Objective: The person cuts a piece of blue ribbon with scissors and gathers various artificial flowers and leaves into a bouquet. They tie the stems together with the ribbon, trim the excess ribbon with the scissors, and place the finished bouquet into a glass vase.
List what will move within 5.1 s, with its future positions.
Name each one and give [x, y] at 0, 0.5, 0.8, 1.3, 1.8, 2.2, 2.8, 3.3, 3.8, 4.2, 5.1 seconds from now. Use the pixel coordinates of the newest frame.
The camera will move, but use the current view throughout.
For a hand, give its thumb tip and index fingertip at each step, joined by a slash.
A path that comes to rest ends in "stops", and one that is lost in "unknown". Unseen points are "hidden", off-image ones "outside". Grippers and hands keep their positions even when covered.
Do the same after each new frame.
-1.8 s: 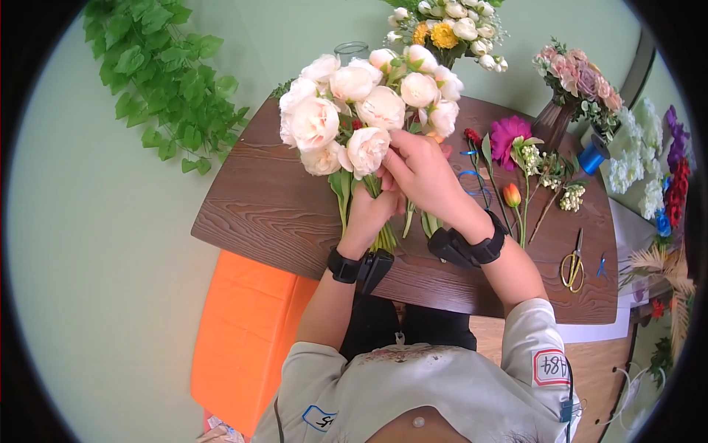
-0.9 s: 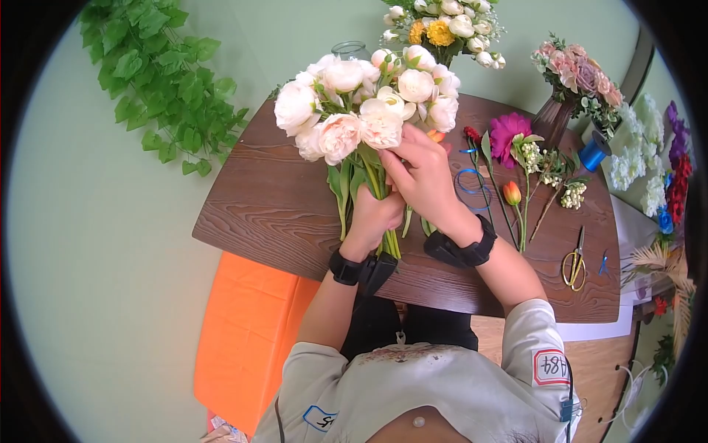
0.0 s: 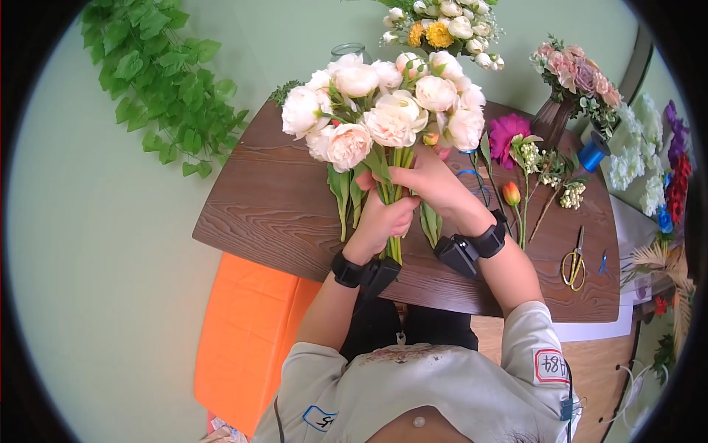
bouquet of pale pink peonies: [384, 125] [397, 121] [406, 123] [405, 126] [406, 120] [414, 108] [398, 104] [368, 102] [365, 103] [437, 112] [405, 100]
long piece of blue ribbon: [471, 178] [471, 178] [471, 178] [471, 178] [471, 178] [471, 178] [470, 181] [469, 182] [454, 166] [409, 184] [434, 161]
left hand: [414, 197]/[405, 198] [418, 192]/[405, 209] [419, 198]/[405, 215] [417, 206]/[402, 212] [413, 195]/[400, 185] [407, 178]/[404, 179] [410, 169]/[405, 186] [397, 163]/[390, 186] [403, 171]/[395, 195] [433, 184]/[449, 196] [419, 171]/[424, 153]
right hand: [380, 173]/[371, 159] [380, 159]/[377, 145] [389, 156]/[383, 150] [385, 166]/[383, 137] [377, 146]/[375, 145] [386, 123]/[384, 142] [406, 137]/[397, 127] [476, 202]/[478, 194] [460, 176]/[458, 172] [430, 169]/[425, 171] [459, 161]/[459, 156]

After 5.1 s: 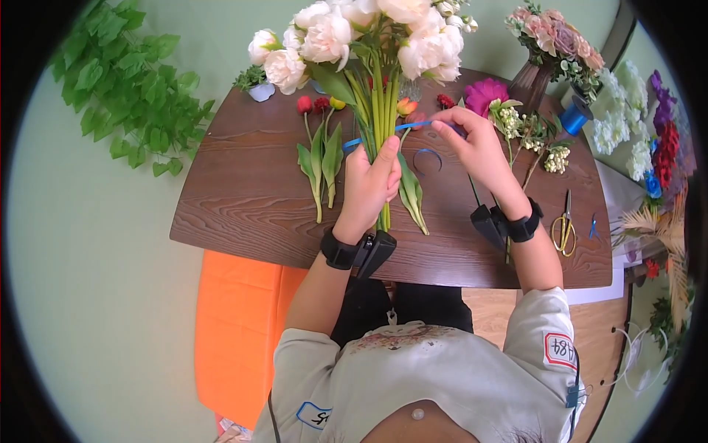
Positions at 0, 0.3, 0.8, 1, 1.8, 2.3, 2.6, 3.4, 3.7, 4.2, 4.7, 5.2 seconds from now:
bouquet of pale pink peonies: [371, 66] [389, 62] [365, 62] [362, 59] [373, 61] [364, 65] [361, 66] [389, 65] [405, 65] [412, 70] [396, 67] [407, 74]
long piece of blue ribbon: [407, 127] [395, 132] [371, 142] [388, 131] [400, 136] [400, 149] [399, 152] [399, 144] [395, 151] [393, 162] [400, 152] [406, 150]
left hand: [392, 140]/[396, 121] [405, 141]/[403, 126] [392, 142]/[393, 145] [388, 133]/[396, 143] [392, 135]/[405, 124] [384, 133]/[397, 139] [388, 135]/[397, 138] [403, 143]/[404, 142] [408, 147]/[405, 139] [410, 154]/[402, 150] [402, 145]/[394, 137] [402, 151]/[399, 139]
right hand: [435, 127]/[435, 121] [381, 168]/[378, 154] [381, 151]/[384, 150] [407, 124]/[399, 128] [414, 141]/[414, 143] [418, 155]/[421, 154] [415, 163]/[415, 158] [408, 129]/[408, 127] [410, 127]/[410, 136] [418, 147]/[416, 150] [410, 142]/[401, 148] [418, 143]/[431, 145]

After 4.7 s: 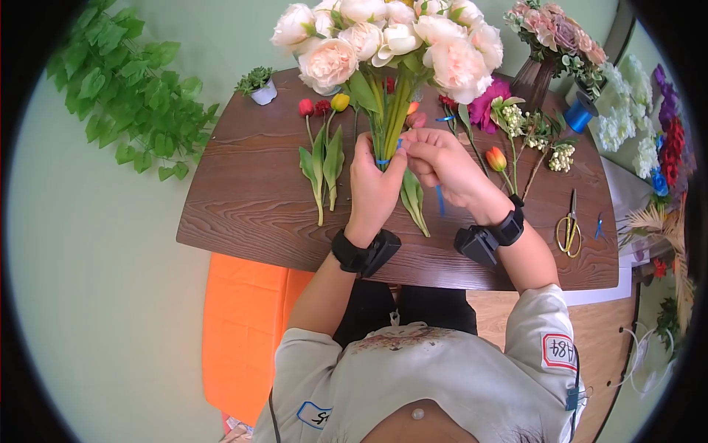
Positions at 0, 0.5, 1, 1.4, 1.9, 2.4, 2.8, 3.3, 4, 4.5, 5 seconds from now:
bouquet of pale pink peonies: [389, 69] [401, 75] [382, 73] [380, 72] [370, 70] [363, 70] [353, 74] [376, 80] [399, 70] [406, 71] [396, 72]
long piece of blue ribbon: [395, 155] [402, 153] [384, 156] [380, 158] [390, 153] [376, 164] [396, 158] [385, 174] [393, 171] [396, 172] [404, 165]
left hand: [398, 147]/[390, 140] [399, 154]/[395, 142] [396, 147]/[395, 150] [391, 150]/[392, 150] [393, 151]/[392, 149] [389, 152]/[389, 149] [401, 156]/[410, 140] [407, 164]/[413, 156] [408, 156]/[407, 154] [413, 160]/[412, 155] [411, 162]/[411, 163]
right hand: [405, 145]/[396, 151] [414, 145]/[427, 147] [406, 151]/[407, 147] [413, 163]/[405, 150] [408, 162]/[402, 144] [413, 166]/[395, 145] [414, 161]/[407, 153] [418, 165]/[413, 157] [418, 161]/[416, 156] [421, 159]/[421, 151] [422, 168]/[416, 157]

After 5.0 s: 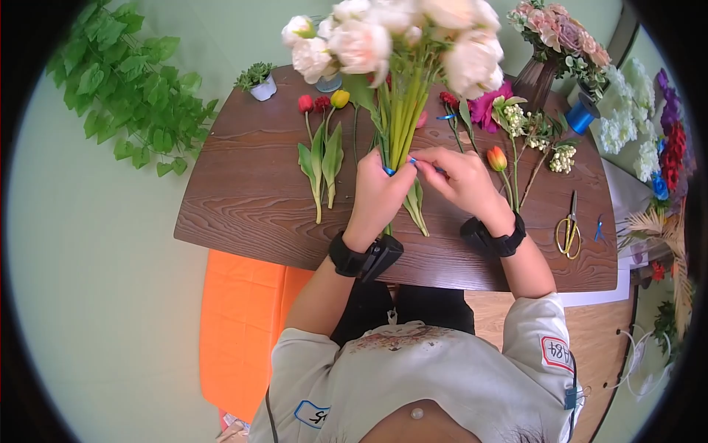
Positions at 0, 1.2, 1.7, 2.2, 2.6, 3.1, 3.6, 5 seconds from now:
bouquet of pale pink peonies: [398, 69] [375, 85] [363, 90] [352, 87] [360, 85] [374, 86] [367, 86] [379, 86]
long piece of blue ribbon: [405, 164] [413, 130] [398, 139] [400, 129] [399, 133] [402, 144] [397, 142] [415, 130]
left hand: [412, 161]/[412, 161] [402, 148]/[410, 169] [411, 145]/[418, 152] [399, 134]/[401, 144] [402, 136]/[405, 127] [413, 152]/[409, 137] [402, 143]/[400, 137] [415, 136]/[413, 146]
right hand: [423, 167]/[417, 156] [432, 116]/[433, 123] [403, 131]/[399, 133] [415, 114]/[413, 122] [416, 117]/[412, 122] [424, 129]/[415, 129] [417, 138]/[419, 144] [423, 116]/[413, 114]

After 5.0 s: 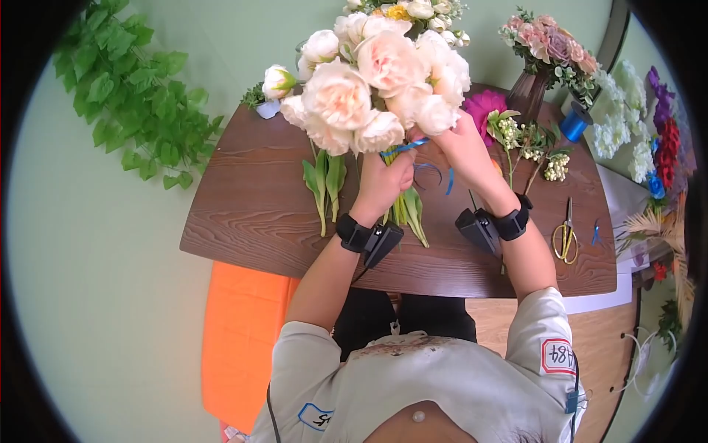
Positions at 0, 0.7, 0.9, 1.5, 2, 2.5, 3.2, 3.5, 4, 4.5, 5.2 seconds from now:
bouquet of pale pink peonies: [378, 105] [394, 104] [396, 104] [391, 102] [399, 103] [392, 115] [401, 110] [398, 122] [408, 129] [392, 109] [377, 87]
long piece of blue ribbon: [412, 145] [403, 155] [404, 155] [442, 167] [427, 162] hidden hidden hidden hidden hidden [391, 148]
left hand: [412, 151]/[410, 160] [414, 152]/[414, 162] [412, 150]/[412, 160] [417, 152]/[418, 162] [411, 156]/[409, 146] [411, 169]/[407, 144] [413, 164]/[414, 146] [419, 167]/[412, 146] [406, 174]/[399, 151] [417, 156]/[411, 135] [398, 146]/[399, 137]
right hand: [419, 132]/[410, 131] [396, 144]/[394, 129] [395, 138]/[393, 115] [420, 130]/[408, 110] [416, 143]/[408, 115] [425, 137]/[410, 115] [413, 134]/[413, 109] [415, 150]/[419, 118] [411, 131]/[420, 97] [407, 156]/[404, 125] [388, 130]/[394, 94]

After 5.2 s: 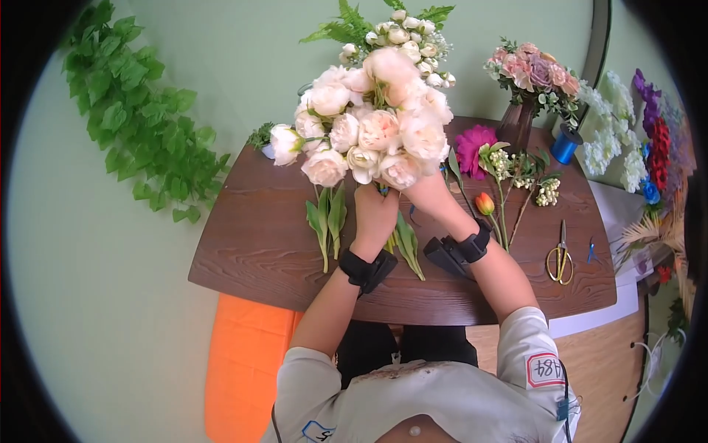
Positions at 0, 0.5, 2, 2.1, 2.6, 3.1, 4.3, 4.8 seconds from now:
bouquet of pale pink peonies: [371, 135] [368, 133] [371, 122] [370, 122] [373, 118] [365, 114] [363, 113] [390, 116]
long piece of blue ribbon: [385, 190] hidden [393, 172] [393, 172] [394, 173] [390, 176] stops
left hand: [392, 188]/[392, 180] [393, 177]/[392, 169] [388, 163]/[375, 156] [387, 162]/[375, 156] [384, 160]/[378, 158] [394, 165]/[390, 166] [398, 164]/[397, 173] [394, 174]/[395, 165]
right hand: [380, 176]/[384, 142] [373, 172]/[374, 150] [406, 175]/[394, 188] [406, 175]/[393, 187] [410, 178]/[394, 187] [403, 180]/[397, 181] [400, 150]/[406, 132] [404, 171]/[403, 154]

